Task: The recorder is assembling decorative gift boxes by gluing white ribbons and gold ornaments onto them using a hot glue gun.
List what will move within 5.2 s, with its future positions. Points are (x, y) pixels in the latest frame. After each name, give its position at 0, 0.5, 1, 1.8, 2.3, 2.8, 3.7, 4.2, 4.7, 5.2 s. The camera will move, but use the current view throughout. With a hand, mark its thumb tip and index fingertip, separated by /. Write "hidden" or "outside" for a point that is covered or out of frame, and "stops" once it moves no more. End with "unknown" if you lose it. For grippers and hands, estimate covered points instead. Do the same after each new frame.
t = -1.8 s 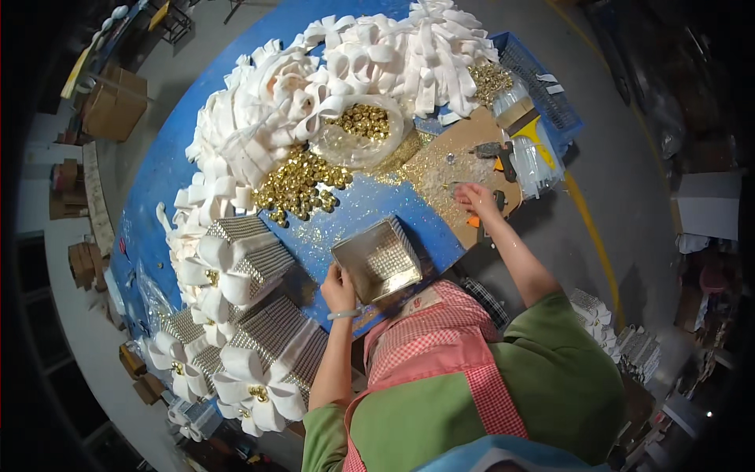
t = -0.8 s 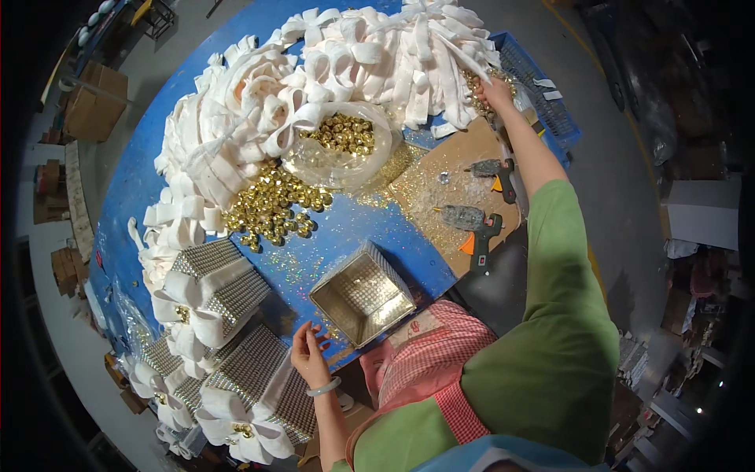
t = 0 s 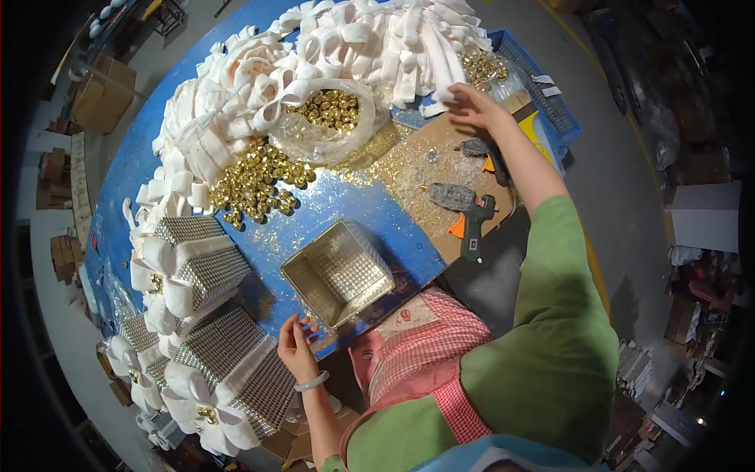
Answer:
gold studded box: (336, 273) (336, 273) (336, 273) (336, 273) (336, 273) (336, 273) (336, 273) (336, 273) (349, 263) (362, 266)
white ribbon strip: (446, 68) (481, 78) (615, 134) (545, 304) (527, 258) (489, 292) (430, 309) (399, 319) (390, 309) (406, 312)
white ribbon strip: hidden hidden hidden (535, 325) (527, 258) (488, 310) (430, 312) (408, 328) (399, 321) (412, 325)
hot glue gun with long glue stick: (486, 152) (486, 152) (486, 152) (486, 152) (486, 152) (486, 152) (486, 152) (489, 135) (505, 194) (443, 309)
left hand: (293, 324)/(296, 315) (310, 339)/(311, 328) (349, 328)/(350, 313) (562, 278)/(560, 281) (467, 256)/(467, 249) (500, 301)/(506, 289) (426, 319)/(427, 309) (373, 327)/(377, 328) (350, 300)/(355, 306) (377, 302)/(389, 312)
right hand: (448, 89)/(448, 91) (514, 107)/(505, 99) (683, 147)/(674, 132) (560, 287)/(558, 272) (608, 270)/(602, 267) (532, 282)/(532, 278) (496, 216)/(490, 212) (490, 147)/(503, 136) (501, 213)/(498, 201) (455, 312)/(452, 304)

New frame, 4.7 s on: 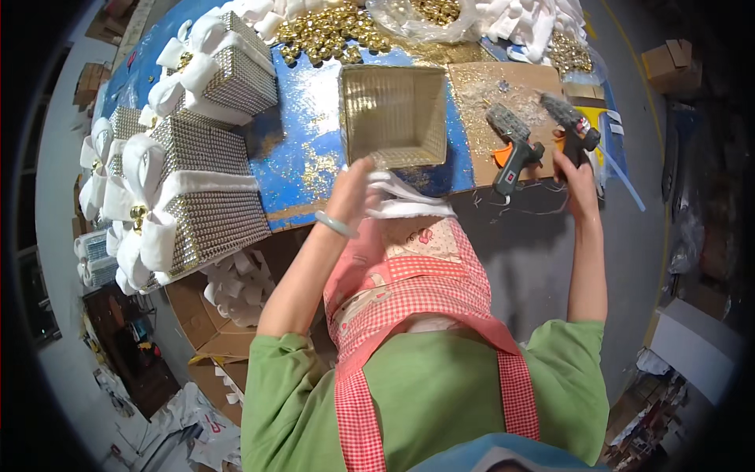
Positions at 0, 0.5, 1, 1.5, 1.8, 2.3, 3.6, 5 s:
gold studded box: (393, 116) (400, 133) (409, 135) (413, 135) (415, 135) (399, 134) (384, 108) (374, 105)
white ribbon strip: (405, 191) (416, 210) (420, 213) (420, 213) (421, 212) (410, 212) (398, 147) (407, 171)
white ribbon strip: (407, 210) (407, 221) (397, 224) (393, 223) (392, 223) (377, 218) (350, 173) (440, 188)
hot glue gun with long glue stick: (571, 124) (471, 203) (469, 200) (464, 198) (464, 191) (460, 209) (375, 98) (522, 155)
left hand: (369, 159)/(371, 170) (392, 184)/(398, 202) (398, 191)/(403, 200) (400, 192)/(405, 200) (402, 192)/(406, 200) (389, 181)/(401, 197) (389, 156)/(378, 145) (366, 153)/(375, 143)
right hand: (557, 150)/(556, 143) (472, 228)/(470, 221) (469, 224)/(476, 214) (468, 224)/(474, 207) (469, 217)/(476, 199) (470, 240)/(469, 221) (397, 120)/(398, 100) (497, 174)/(501, 170)

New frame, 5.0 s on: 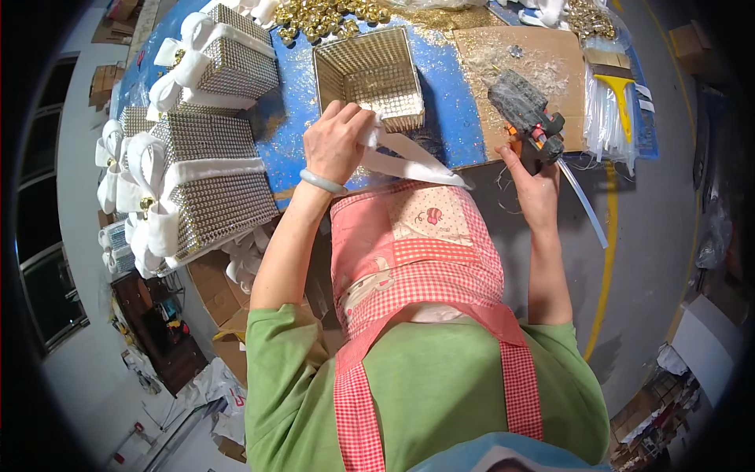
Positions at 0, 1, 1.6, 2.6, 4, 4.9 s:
gold studded box: (368, 80) (375, 117) stops
white ribbon strip: (407, 147) (390, 114) (395, 123) (281, 0) (265, 32) (381, 124)
white ribbon strip: (403, 169) (389, 202) (339, 251) stops
hot glue gun with long glue stick: (531, 127) (529, 125) (526, 125) (403, 23) (417, 70) (454, 100)
left hand: (361, 130)/(368, 119) (410, 235)/(424, 236) (440, 180)/(440, 172) outside outside (407, 195)/(416, 203)
right hand: (505, 149)/(510, 144) (505, 152)/(508, 145) (504, 156)/(508, 145) (409, 78)/(420, 45) (419, 97)/(433, 84) (436, 129)/(444, 118)

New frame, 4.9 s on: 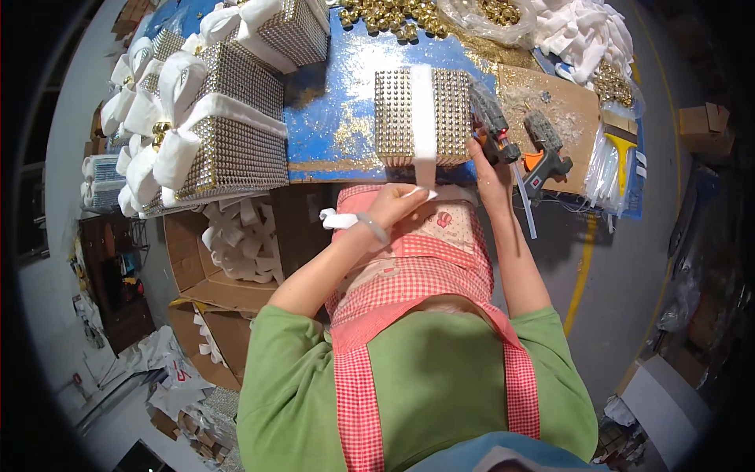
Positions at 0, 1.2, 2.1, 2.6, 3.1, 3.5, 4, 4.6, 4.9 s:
white ribbon strip: (422, 124) (424, 119) (416, 142) (419, 118) (432, 74) (448, 33) (453, 36) (430, 133) (422, 123)
hot glue gun with long glue stick: (492, 122) (501, 141) (485, 93) (515, 114) (525, 118) (496, 96) (477, 96) (525, 126) (495, 122)
left hand: (428, 194)/(432, 204) (389, 155)/(373, 117) (428, 103)/(435, 86) (419, 177)/(418, 177) (423, 79)/(424, 74) (451, 0)/(447, 19) (451, 12)/(452, 25) (426, 197)/(434, 203) (414, 190)/(417, 193)
right hand: (471, 142)/(477, 135) (480, 156)/(481, 141) (470, 111)/(480, 103) (494, 127)/(494, 122) (512, 143)/(511, 131) (490, 133)/(505, 119) (473, 122)/(484, 109) (510, 143)/(500, 140) (474, 141)/(481, 131)

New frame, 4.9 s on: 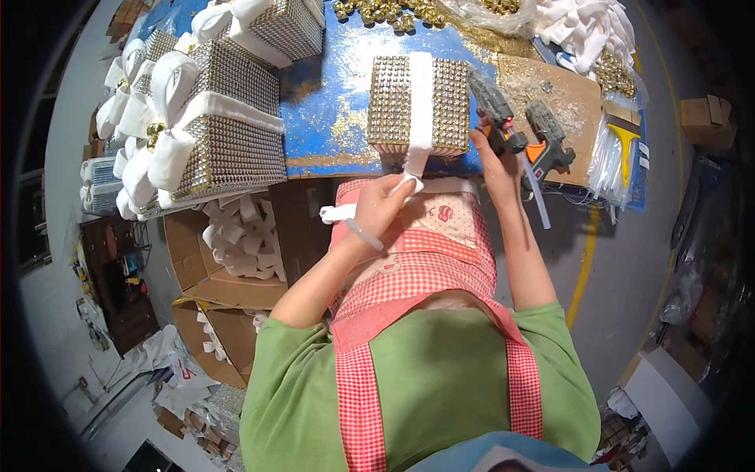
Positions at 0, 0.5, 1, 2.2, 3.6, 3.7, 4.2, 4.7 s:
white ribbon strip: (420, 116) (420, 140) (419, 106) (425, 105) (415, 93) (415, 92) (411, 43) (413, 43)
hot glue gun with long glue stick: (495, 113) (485, 113) (490, 121) (535, 118) (471, 145) (473, 145) (500, 92) (473, 84)
left hand: (413, 184)/(417, 187) (437, 92)/(433, 64) (392, 170)/(389, 134) (431, 170)/(450, 154) (391, 86)/(420, 89) (391, 84)/(421, 88) (398, 20)/(406, 25) (400, 21)/(408, 28)
right hand: (474, 133)/(481, 122) (466, 130)/(474, 126) (470, 137)/(476, 128) (510, 125)/(507, 121) (465, 177)/(485, 170) (466, 178)/(484, 169) (491, 131)/(503, 120) (471, 113)/(481, 103)

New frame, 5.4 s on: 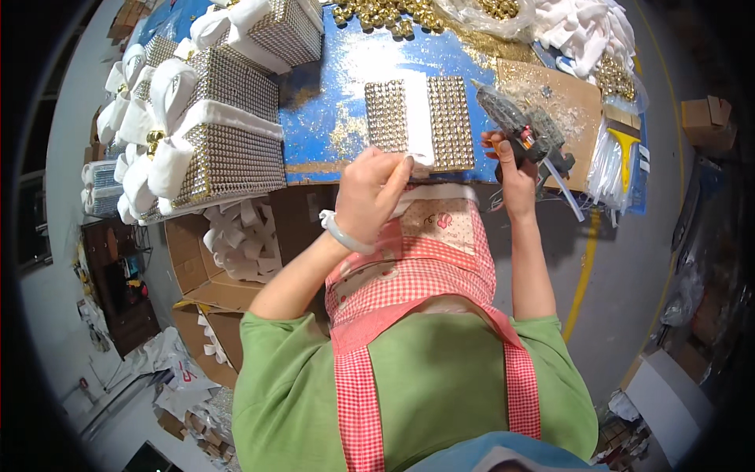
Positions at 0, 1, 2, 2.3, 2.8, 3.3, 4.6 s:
gold studded box: (419, 124) (411, 119) (414, 121) (417, 110) (412, 113) (411, 106) (411, 106)
white ribbon strip: (418, 120) (412, 116) (414, 119) (424, 108) (458, 102) stops
white ribbon strip: (425, 192) (425, 192) (425, 192) (425, 192) (425, 192) (425, 192) (391, 196)
hot glue gun with long glue stick: (512, 123) (463, 124) (498, 121) (493, 120) (505, 129) (557, 173) (517, 153)
left hand: (409, 162)/(409, 165) (413, 154)/(418, 172) (372, 173)/(353, 131) (371, 149)/(366, 104) (420, 68)/(428, 57) (341, 135)/(341, 135) (383, 138)/(395, 157)
right hand: (501, 141)/(492, 134) (454, 144)/(465, 124) (474, 137)/(478, 124) (473, 133)/(479, 121) (492, 138)/(487, 134) (539, 178)/(535, 170) (497, 175)/(491, 168)

